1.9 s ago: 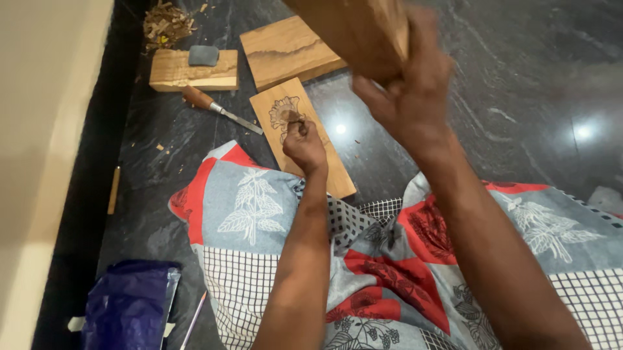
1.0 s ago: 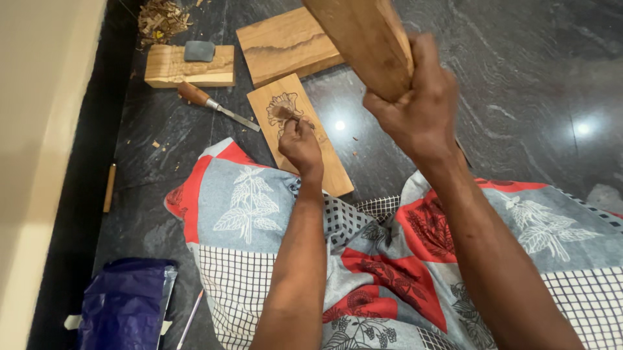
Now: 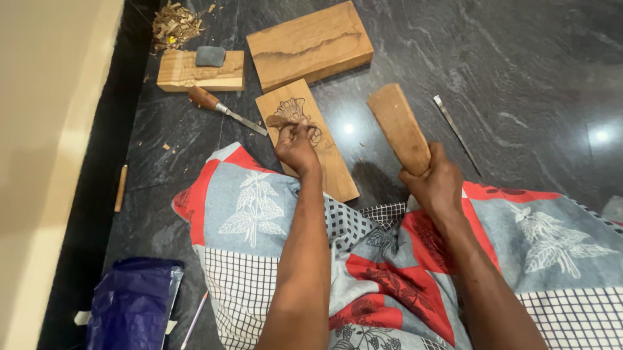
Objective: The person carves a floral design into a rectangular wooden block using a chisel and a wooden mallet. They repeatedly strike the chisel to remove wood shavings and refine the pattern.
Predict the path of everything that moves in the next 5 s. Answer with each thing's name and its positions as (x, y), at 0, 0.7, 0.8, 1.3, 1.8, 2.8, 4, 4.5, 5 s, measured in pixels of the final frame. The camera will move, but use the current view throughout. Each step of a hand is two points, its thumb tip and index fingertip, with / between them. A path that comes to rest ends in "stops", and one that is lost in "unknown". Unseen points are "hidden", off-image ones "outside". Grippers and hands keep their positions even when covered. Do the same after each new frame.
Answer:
wooden mallet: (401, 131) (381, 121) (359, 101) (383, 55) (406, 111) (298, 87) (394, 151) (392, 136) (391, 128)
left hand: (303, 121)/(300, 122) (312, 121)/(311, 121) (313, 123)/(313, 121) (305, 122)/(302, 119) (303, 122)/(304, 121) stops
right hand: (405, 170)/(423, 151) (389, 156)/(409, 133) (378, 140)/(398, 114) (386, 114)/(414, 86) (403, 150)/(429, 138) (342, 124)/(356, 94) (387, 188)/(409, 173) (385, 179)/(405, 161) (381, 175)/(405, 157)

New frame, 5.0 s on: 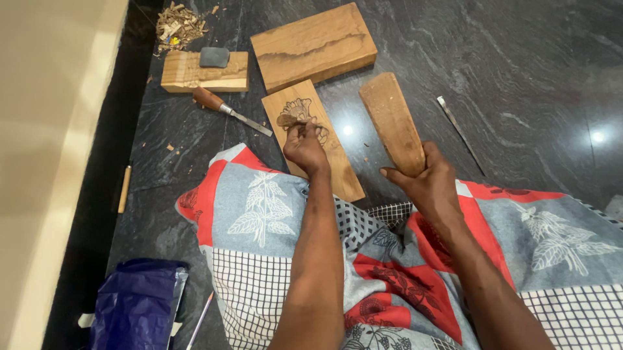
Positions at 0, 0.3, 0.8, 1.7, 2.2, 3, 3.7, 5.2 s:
wooden mallet: (393, 124) (392, 126) (303, 91) (394, 152) (395, 151) (393, 149) (392, 151) (388, 151)
small chisel with dark wooden handle: (296, 122) (297, 122) (302, 121) (288, 104) (275, 73) (308, 105) stops
left hand: (312, 120)/(310, 120) (312, 120)/(310, 120) (315, 121)/(313, 117) (303, 101)/(298, 104) (293, 80)/(283, 70) (323, 110)/(314, 106) (325, 109)/(315, 110) (321, 111)/(323, 111)
right hand: (385, 172)/(408, 153) (383, 173)/(406, 151) (348, 121)/(360, 91) (386, 183)/(399, 183) (386, 182)/(394, 179) stops

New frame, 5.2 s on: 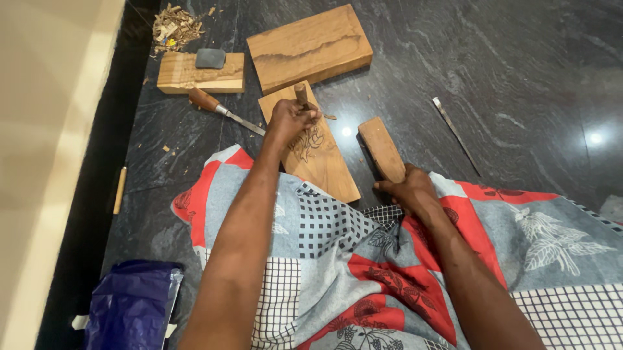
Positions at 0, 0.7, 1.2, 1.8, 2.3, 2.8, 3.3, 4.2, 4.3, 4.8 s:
wooden mallet: (383, 152) (384, 137) (382, 119) (383, 94) (386, 142) (382, 148) (380, 150) (378, 150) (378, 150) (386, 54)
small chisel with dark wooden handle: (303, 101) (318, 113) (294, 104) (319, 112) (276, 97) (288, 102) (297, 99) (301, 99) (301, 99) (321, 103)
left hand: (315, 111)/(317, 111) (322, 122)/(326, 118) (310, 113)/(314, 113) (319, 119)/(322, 112) (284, 101)/(287, 100) (294, 105)/(295, 104) (307, 112)/(309, 112) (311, 112)/(312, 113) (312, 112)/(312, 112) (320, 116)/(319, 111)
right hand: (378, 185)/(392, 178) (381, 173)/(404, 159) (378, 161)/(406, 145) (374, 140)/(401, 124) (381, 179)/(409, 162) (374, 184)/(395, 171) (372, 185)/(390, 174) (372, 185)/(389, 175) (372, 185)/(389, 175) (381, 107)/(403, 85)

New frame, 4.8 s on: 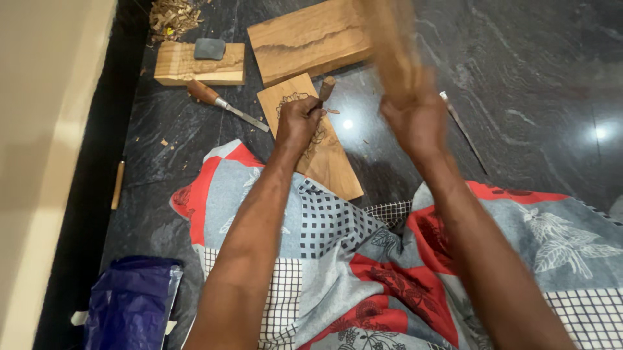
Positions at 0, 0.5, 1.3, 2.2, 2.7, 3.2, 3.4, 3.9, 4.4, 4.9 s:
wooden mallet: (391, 47) (404, 107) (407, 100) (393, 47) (390, 149) (395, 148) (398, 153) (387, 153) (396, 171) (396, 171)
small chisel with dark wooden handle: (323, 97) (299, 89) (307, 90) (327, 93) (271, 86) (327, 105) (377, 128) (261, 117) (310, 111) (257, 83)
wooden block with floral carving: (311, 138) (311, 138) (311, 138) (311, 138) (311, 138) (311, 138) (311, 138) (311, 138) (326, 140) (315, 154)
left hand: (322, 111)/(321, 105) (307, 99)/(307, 100) (317, 105)/(314, 108) (324, 112)/(321, 105) (285, 98)/(285, 96) (322, 118)/(321, 114) (362, 135)/(369, 130) (264, 122)/(266, 122) (303, 115)/(300, 121) (268, 88)/(272, 84)
right hand: (385, 102)/(408, 80) (399, 152)/(421, 134) (400, 147)/(423, 132) (379, 101)/(401, 73) (391, 186)/(407, 171) (387, 182)/(400, 174) (388, 184)/(401, 177) (374, 181)/(397, 159) (344, 212)/(349, 205) (338, 220)/(348, 211)

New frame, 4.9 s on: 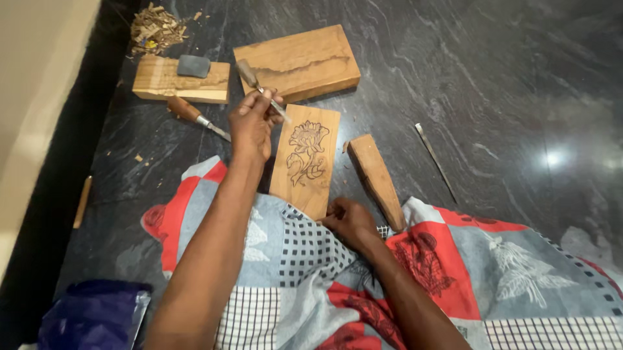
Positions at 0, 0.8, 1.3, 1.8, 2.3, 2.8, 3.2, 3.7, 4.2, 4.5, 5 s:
wooden mallet: (377, 180) (374, 165) (375, 162) (375, 162) (376, 163) (377, 162) (377, 162) (378, 155) (313, 98) (320, 102) (311, 111)
small chisel with dark wooden handle: (260, 89) (319, 108) (304, 118) (311, 127) (307, 132) (306, 139) (305, 139) (307, 138) (307, 139) (308, 143) (309, 144)
wooden block with floral carving: (306, 161) (316, 154) stops
left hand: (269, 95)/(274, 92) (325, 115)/(325, 115) (312, 121)/(314, 118) (321, 133)/(320, 129) (316, 135)/(314, 130) (317, 141)/(312, 136) (317, 141)/(311, 136) (320, 142)/(316, 137) stops
right hand: (322, 223)/(332, 216) (377, 194)/(399, 180) (372, 197)/(396, 183) (373, 198)/(396, 183) (373, 198)/(397, 182) (373, 198)/(397, 182) (374, 198)/(397, 182) (378, 187)/(395, 169) (352, 100)/(333, 76) (357, 106)/(336, 81) (347, 106)/(325, 87)

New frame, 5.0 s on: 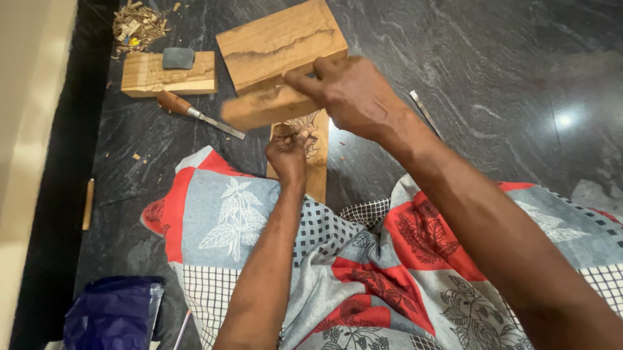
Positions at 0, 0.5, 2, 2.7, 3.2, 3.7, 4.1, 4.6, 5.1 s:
wooden mallet: (275, 103) (291, 92) (323, 48) (310, 82) (350, 57) (347, 53) (363, 69) (387, 79) (387, 81)
small chisel with dark wooden handle: (291, 133) (312, 138) (293, 128) (303, 129) (297, 127) (308, 122) (285, 120) (299, 121) (297, 121)
left hand: (306, 133)/(299, 128) (317, 136)/(313, 131) (305, 130)/(303, 124) (309, 130)/(310, 125) (305, 129)/(305, 123) (310, 131)/(314, 125) (298, 123)/(298, 115) (306, 126)/(310, 124) (305, 125)/(311, 123)
right hand: (318, 90)/(290, 72) (346, 97)/(318, 73) (371, 95)/(366, 32) (360, 109)/(344, 65) (390, 101)/(394, 48) (372, 97)/(371, 44) (383, 121)/(394, 73) (402, 130)/(419, 84) (403, 132)/(419, 87)

